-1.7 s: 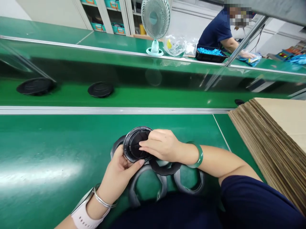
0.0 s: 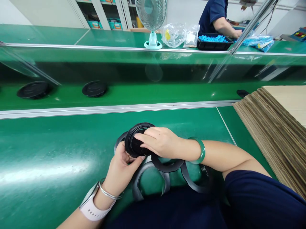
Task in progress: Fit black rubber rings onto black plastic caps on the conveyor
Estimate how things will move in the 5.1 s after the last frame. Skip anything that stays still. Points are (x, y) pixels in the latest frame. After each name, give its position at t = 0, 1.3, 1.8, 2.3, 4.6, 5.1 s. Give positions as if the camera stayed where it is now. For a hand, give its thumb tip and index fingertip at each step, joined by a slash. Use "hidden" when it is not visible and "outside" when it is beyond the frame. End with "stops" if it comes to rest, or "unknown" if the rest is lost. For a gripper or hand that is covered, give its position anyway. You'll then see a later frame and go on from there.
black rubber ring: (141, 140) (135, 145) (135, 145) (172, 90) (161, 90) (161, 90)
black plastic cap: (141, 141) (135, 146) (135, 146) (172, 90) (161, 90) (161, 90)
black plastic cap: (243, 93) (243, 93) (243, 93) (243, 93) (243, 93) (223, 89)
right hand: (141, 143)/(137, 139) (135, 140)/(146, 131) (136, 153)/(139, 133) (171, 98)/(171, 89) (218, 89)/(221, 82) (219, 91)/(216, 92)

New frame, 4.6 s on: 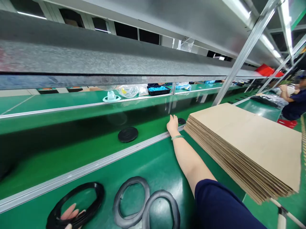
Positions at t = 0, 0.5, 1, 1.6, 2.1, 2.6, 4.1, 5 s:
black rubber ring: hidden hidden (80, 208) (89, 207) (84, 212) (84, 213) (90, 211) (90, 212)
black plastic cap: (181, 121) (172, 121) (164, 125) (67, 185) outside outside (72, 222) outside
right hand: (170, 121)/(170, 116) (173, 122)/(172, 122) (166, 125)/(166, 125) (116, 155)/(116, 157) (81, 207)/(87, 202) (83, 214)/(91, 210) (94, 211)/(87, 207) (97, 193)/(96, 189)

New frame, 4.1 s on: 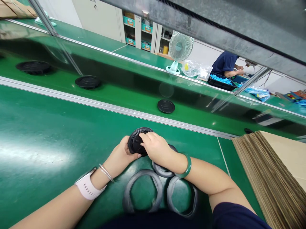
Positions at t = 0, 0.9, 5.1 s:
right hand: (142, 143)/(140, 138) (147, 135)/(148, 132) unknown

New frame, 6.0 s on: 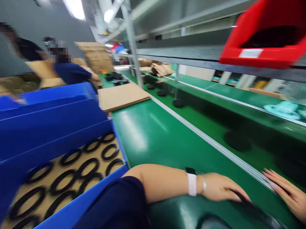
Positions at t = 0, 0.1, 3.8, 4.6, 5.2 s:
black rubber ring: (251, 209) (248, 187) (244, 183) (236, 177) (240, 179)
left hand: (245, 201)/(247, 202) (240, 183)/(239, 183) (242, 192)/(235, 183) (235, 192)/(225, 171) (236, 193)/(226, 173)

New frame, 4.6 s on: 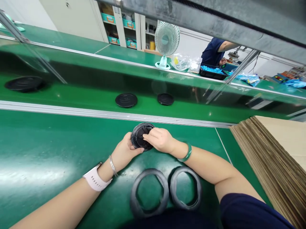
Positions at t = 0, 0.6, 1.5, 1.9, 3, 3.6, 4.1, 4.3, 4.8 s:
black rubber ring: (143, 137) (144, 137) (144, 138) (144, 138) (142, 142) (177, 105) (187, 107) stops
black plastic cap: (144, 135) (144, 137) (144, 138) (144, 138) (142, 142) (177, 105) (187, 107) stops
black rubber ring: (150, 193) (150, 193) (150, 193) (150, 193) (150, 193) (150, 193) (151, 166) (148, 166) (143, 168)
left hand: (145, 149)/(138, 138) (146, 149)/(138, 139) (147, 150)/(139, 139) (147, 149)/(139, 139) (140, 140)/(138, 137) (144, 150)/(144, 141) (156, 186)/(156, 176) (157, 186)/(157, 175) (156, 187)/(157, 173)
right hand: (146, 138)/(144, 138) (144, 139)/(145, 139) (145, 139)/(146, 138) (144, 140)/(141, 132) (142, 146)/(144, 132) (178, 110)/(178, 105) (161, 117)/(161, 110) (156, 112)/(156, 105) (159, 106)/(158, 109)

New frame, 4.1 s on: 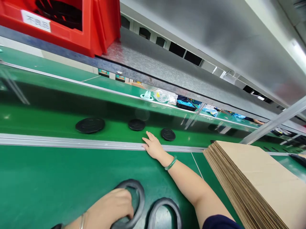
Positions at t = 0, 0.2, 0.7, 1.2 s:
black rubber ring: (126, 204) (117, 207) (98, 216) (100, 189)
left hand: outside/(131, 220) outside/(133, 218) outside/(132, 214) (112, 163)/(115, 170)
right hand: (143, 145)/(143, 137) (138, 139)/(139, 133) (142, 134)/(140, 137) (145, 132)/(144, 136)

